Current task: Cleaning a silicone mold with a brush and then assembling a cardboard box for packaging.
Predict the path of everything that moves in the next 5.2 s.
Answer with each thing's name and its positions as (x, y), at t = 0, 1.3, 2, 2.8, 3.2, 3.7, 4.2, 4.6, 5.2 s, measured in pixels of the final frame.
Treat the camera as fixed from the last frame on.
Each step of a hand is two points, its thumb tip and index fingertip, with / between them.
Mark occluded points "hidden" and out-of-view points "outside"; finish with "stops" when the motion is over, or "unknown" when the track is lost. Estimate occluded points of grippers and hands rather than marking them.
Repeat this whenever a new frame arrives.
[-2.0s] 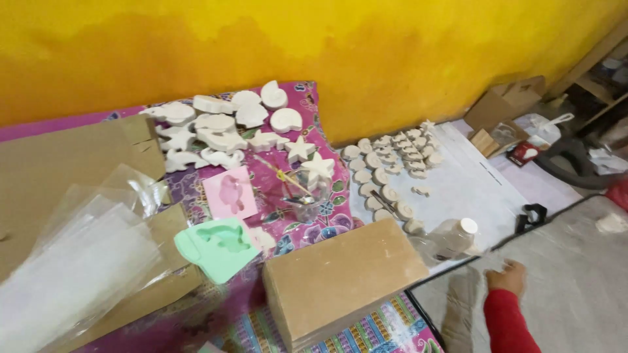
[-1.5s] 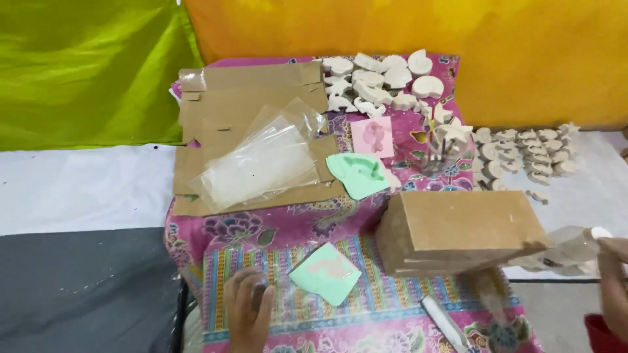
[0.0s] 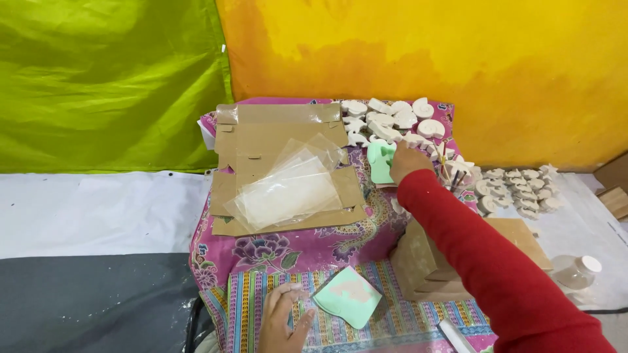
green silicone dolphin mold: (381, 162) hidden hidden hidden hidden (395, 164) stops
green silicone mold filled with plaster: (347, 297) (347, 297) (347, 297) (347, 297) (347, 297) (348, 296) (346, 294) (346, 297) (360, 264)
left hand: (312, 307)/(311, 297) (314, 312)/(311, 303) (313, 314)/(309, 305) (313, 312)/(309, 301) (316, 314)/(313, 299) (320, 299)/(319, 283) (323, 301)/(321, 284) (319, 301)/(320, 285) (328, 268)/(331, 250)
right hand: (404, 165)/(403, 149) (395, 150)/(396, 135) (396, 143)/(400, 145) (398, 161)/(401, 158) (387, 162)/(388, 157) (391, 318)/(388, 304) (380, 302)/(378, 289) (382, 306)/(378, 293) (406, 275)/(402, 259)

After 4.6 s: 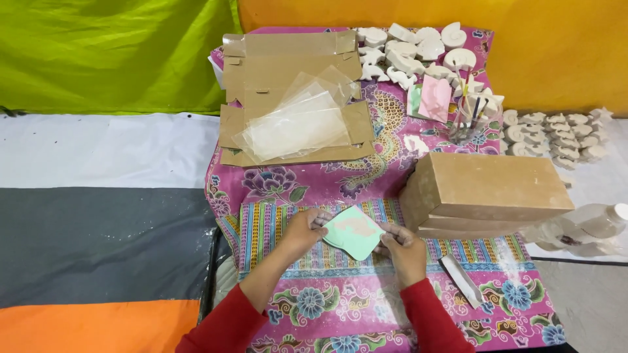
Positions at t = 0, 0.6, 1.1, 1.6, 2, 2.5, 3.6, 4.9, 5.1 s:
green silicone mold filled with plaster: (353, 231) (366, 199) (400, 132) (405, 131) (406, 134) (409, 135) (412, 135) stops
left hand: (325, 230)/(328, 217) (331, 196)/(336, 180) (372, 127)/(374, 115) (381, 125)/(377, 109) (383, 132)/(385, 124) (383, 136)/(385, 125) (386, 138)/(384, 118) (392, 141)/(389, 119) (393, 140)/(389, 120)
right hand: (384, 237)/(383, 226) (407, 204)/(406, 190) (437, 130)/(431, 122) (438, 126)/(432, 130) (438, 126)/(439, 131) (444, 133)/(438, 133) (447, 135)/(444, 135) stops

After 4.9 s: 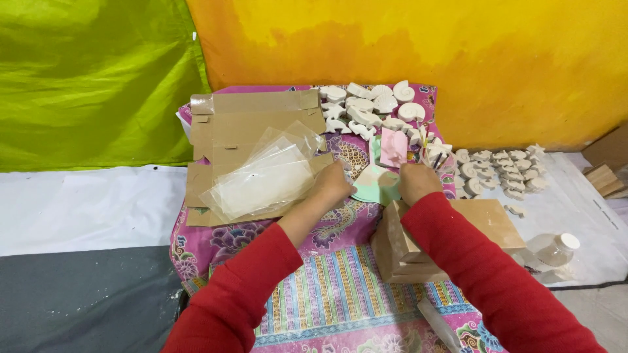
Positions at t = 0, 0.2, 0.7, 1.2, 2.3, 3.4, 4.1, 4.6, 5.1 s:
stack of clear plastic bags: (262, 179) (262, 179) (262, 179) (262, 179) (275, 174) (236, 142) (162, 122) (227, 176) (238, 170)
small clear plastic bags: hidden hidden hidden hidden hidden (267, 181) (247, 184) (282, 166) (275, 127)
left hand: (355, 192)/(350, 171) (356, 191)/(350, 171) (354, 193)/(349, 172) (353, 193)/(350, 171) (269, 191)/(243, 146) (235, 148)/(220, 125) (171, 142)/(152, 118) (227, 179)/(215, 168) (231, 170)/(228, 162)
right hand: (407, 183)/(407, 181) (407, 185)/(407, 183) (407, 187)/(410, 184) (414, 188)/(415, 186) (296, 215)/(298, 208) (286, 218)/(289, 211) (266, 205)/(265, 193) (270, 199)/(270, 191) (258, 190)/(260, 188)

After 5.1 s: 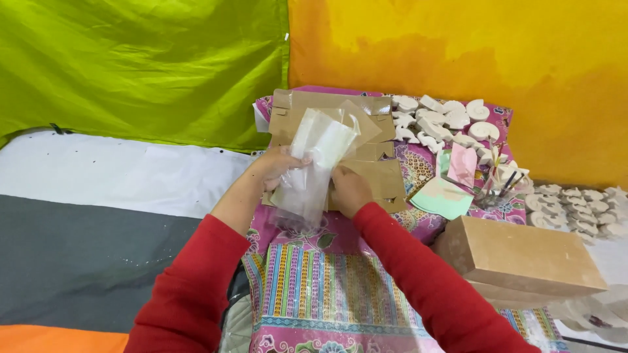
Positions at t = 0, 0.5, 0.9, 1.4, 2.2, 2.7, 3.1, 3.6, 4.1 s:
stack of clear plastic bags: (314, 162) (269, 140) (269, 154) (278, 165) (238, 153) (186, 135) (310, 150) (343, 175) (343, 175)
flat cardboard box blank: (361, 147) (361, 147) (361, 147) (361, 147) (331, 143) (328, 110) (389, 23) (463, 6) (326, 322)
left hand: (311, 161)/(305, 153) (264, 139)/(261, 135) (266, 152)/(263, 149) (275, 156)/(269, 157) (235, 151)/(233, 148) (180, 139)/(184, 131) (307, 145)/(303, 141) (320, 131)/(299, 108) (238, 286)/(252, 268)
right hand: (331, 183)/(333, 182) (326, 210)/(327, 203) (346, 198)/(340, 195) (378, 202)/(375, 198) (357, 196)/(344, 182) (376, 127)/(372, 118) (485, 10)/(480, 1) (606, 4)/(592, 1) outside

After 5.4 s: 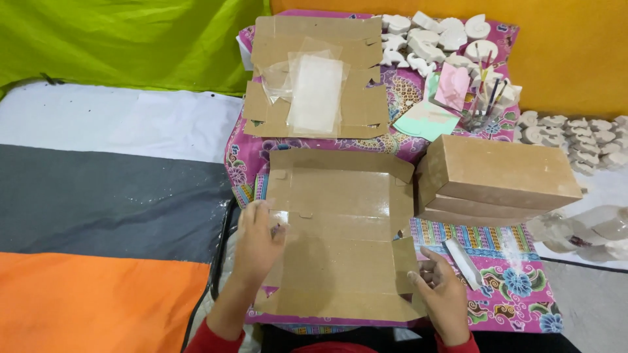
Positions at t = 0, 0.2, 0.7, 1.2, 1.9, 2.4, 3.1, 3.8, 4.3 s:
flat cardboard box blank: (339, 237) (337, 228) (332, 228) (332, 223) (330, 221) (329, 218) (323, 224) (329, 219) (325, 218)
left hand: (289, 227)/(277, 204) (382, 251)/(372, 233) (393, 256)/(390, 236) (388, 262)/(384, 242) (382, 259)/(380, 241) (375, 250)/(362, 232) (240, 282)/(238, 279) (274, 293)/(269, 275) (266, 290)/(264, 277)
right hand: (412, 273)/(424, 247) (415, 275)/(428, 246) (394, 310)/(407, 282) (396, 294)/(403, 294) (385, 283)/(393, 279) (394, 284)/(393, 280) (234, 260)/(237, 258) (296, 273)/(302, 261) (292, 270)/(296, 253)

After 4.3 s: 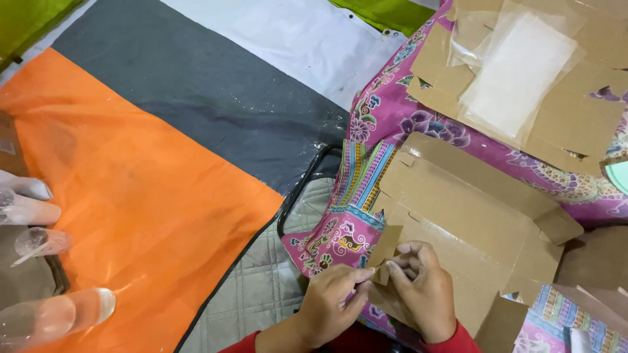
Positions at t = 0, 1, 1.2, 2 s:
left hand: (366, 283)/(371, 270) (375, 270)/(380, 261) (380, 270)/(384, 260) outside/(507, 308)
right hand: (388, 266)/(399, 251) (385, 264)/(393, 255) (387, 264)/(395, 254) (563, 302)/(554, 305)

